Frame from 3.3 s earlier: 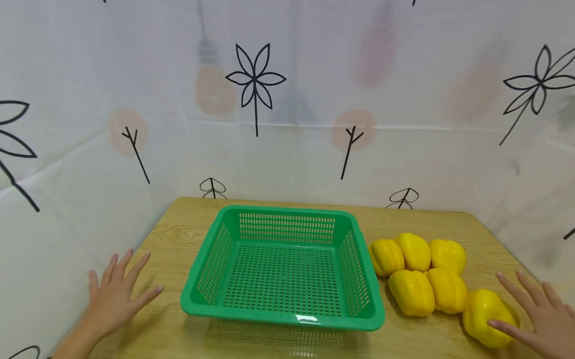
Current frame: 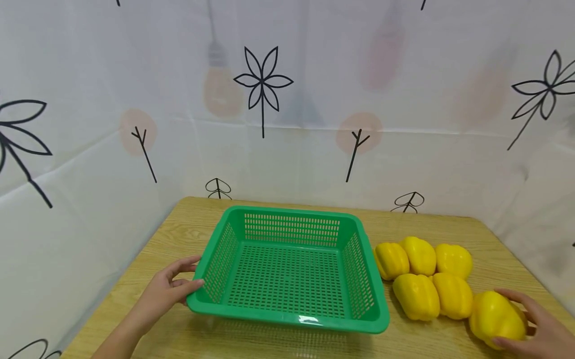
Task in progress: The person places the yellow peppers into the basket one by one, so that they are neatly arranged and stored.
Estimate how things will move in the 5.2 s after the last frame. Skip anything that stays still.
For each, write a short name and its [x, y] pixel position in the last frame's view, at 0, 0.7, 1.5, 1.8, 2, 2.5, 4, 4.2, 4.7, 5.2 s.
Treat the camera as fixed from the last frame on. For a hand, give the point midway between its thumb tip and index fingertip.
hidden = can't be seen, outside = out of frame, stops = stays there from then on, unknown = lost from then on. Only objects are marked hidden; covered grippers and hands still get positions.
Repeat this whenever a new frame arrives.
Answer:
yellow bell pepper: [498, 319] [503, 308] [497, 296] [490, 290] [484, 287] [470, 279] [425, 247] [417, 243] [403, 234] [392, 229]
right hand: [503, 310] [509, 297] [504, 284] [495, 280] [489, 278] [476, 272] [433, 244] [426, 240] [411, 230] [400, 225]

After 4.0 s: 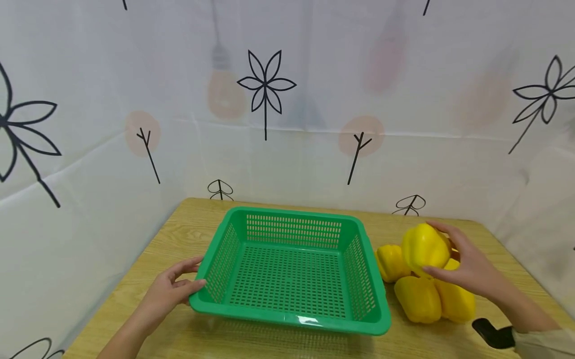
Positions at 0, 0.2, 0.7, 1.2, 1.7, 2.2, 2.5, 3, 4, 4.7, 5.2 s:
yellow bell pepper: [426, 249] [419, 245] [404, 236] [393, 231] [379, 225] [363, 222] [355, 219] [341, 220] [304, 224] [281, 226] [263, 236]
right hand: [434, 246] [427, 242] [412, 232] [402, 227] [388, 221] [370, 216] [363, 215] [347, 217] [308, 221] [284, 223] [266, 232]

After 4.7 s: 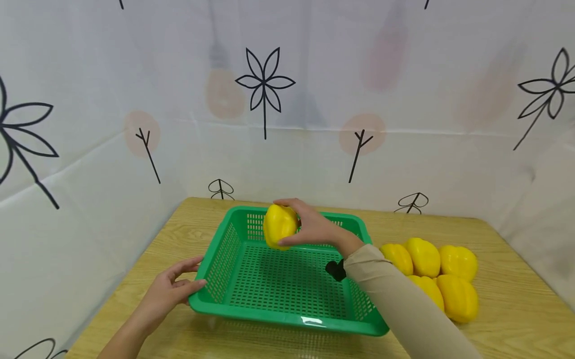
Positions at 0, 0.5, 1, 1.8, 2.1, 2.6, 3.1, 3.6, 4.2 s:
yellow bell pepper: [280, 226] [262, 236] [258, 251] [250, 246] stops
right hand: [284, 223] [266, 232] [259, 250] [260, 243] [261, 239] [263, 233] [263, 234] [280, 234] [312, 234]

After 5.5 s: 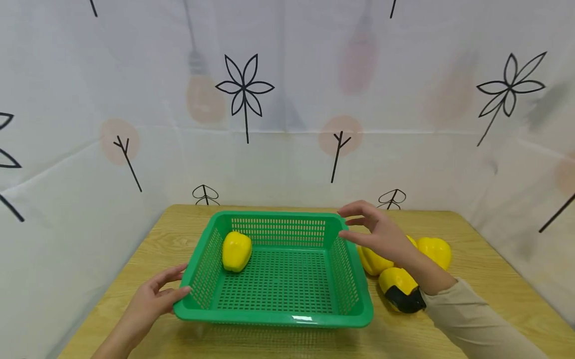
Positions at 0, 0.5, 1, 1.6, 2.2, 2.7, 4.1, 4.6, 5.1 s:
right hand: [349, 225] [369, 226] [390, 229] [413, 233] [431, 238] [441, 243] [443, 251] [444, 250] [450, 243]

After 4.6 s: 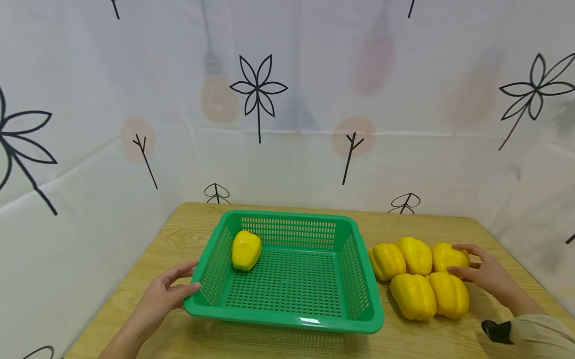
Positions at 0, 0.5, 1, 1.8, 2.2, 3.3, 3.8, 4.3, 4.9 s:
yellow bell pepper: [450, 258] [454, 256] [453, 246] [435, 238] [416, 236] [384, 232] [366, 232] [349, 227] [329, 220]
right hand: [460, 258] [465, 251] [466, 241] [451, 233] [434, 232] [401, 229] [383, 229] [366, 224] [344, 217]

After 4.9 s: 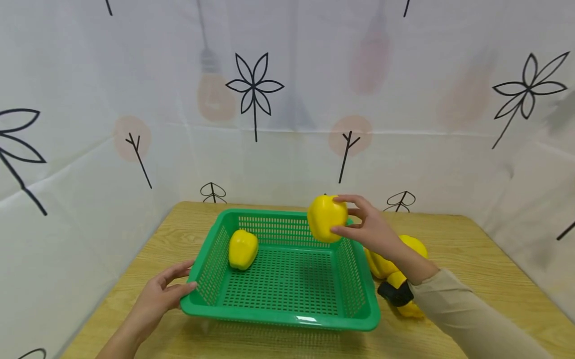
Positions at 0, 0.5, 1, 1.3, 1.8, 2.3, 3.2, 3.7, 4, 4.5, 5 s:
yellow bell pepper: [327, 218] [309, 215] [293, 216] [286, 219] [277, 236] [277, 250] [271, 252] stops
right hand: [341, 215] [322, 211] [303, 213] [295, 216] [283, 232] [283, 247] [285, 235] [291, 225] [293, 224] [310, 226] [339, 226]

